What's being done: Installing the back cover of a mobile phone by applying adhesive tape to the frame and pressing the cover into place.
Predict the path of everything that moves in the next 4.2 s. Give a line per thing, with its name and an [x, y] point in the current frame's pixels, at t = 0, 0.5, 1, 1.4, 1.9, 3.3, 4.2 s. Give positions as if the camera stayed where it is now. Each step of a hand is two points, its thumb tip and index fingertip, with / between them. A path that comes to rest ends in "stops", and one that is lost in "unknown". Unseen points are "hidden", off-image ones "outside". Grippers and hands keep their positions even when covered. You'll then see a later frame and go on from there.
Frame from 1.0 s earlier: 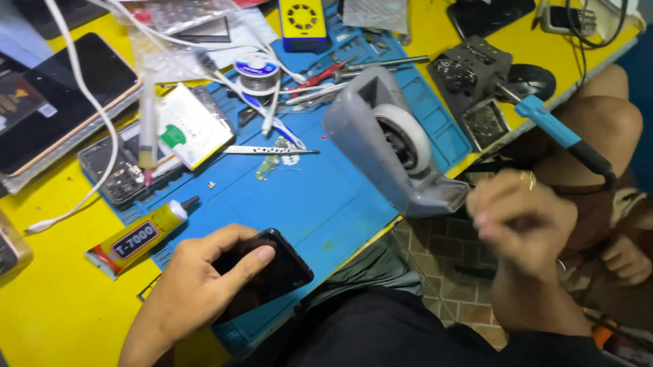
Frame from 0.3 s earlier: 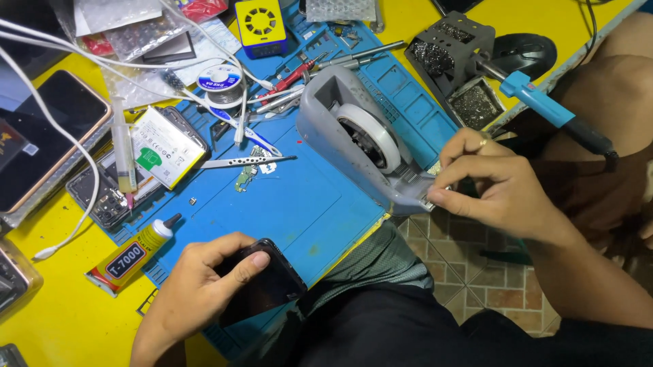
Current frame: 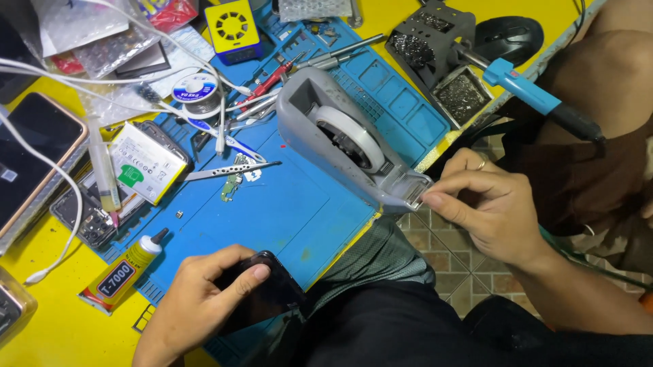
black smartphone: [257, 292] [259, 295] [252, 311] [250, 318] [265, 316] [266, 313] [255, 319]
strip of clear adhesive tape: hidden hidden hidden hidden [320, 347] [289, 327] [285, 325]
left hand: [265, 269]/[264, 278] [269, 271]/[265, 283] [265, 295]/[273, 291] [275, 323]/[240, 305] [281, 315]/[262, 306] [280, 307]/[252, 308] [260, 326]/[259, 307]
right hand: [427, 200]/[427, 194] [434, 210]/[434, 205] [439, 188]/[443, 183] [434, 186]/[437, 180] [318, 309]/[322, 315] [302, 313]/[307, 311] [289, 305]/[289, 313]

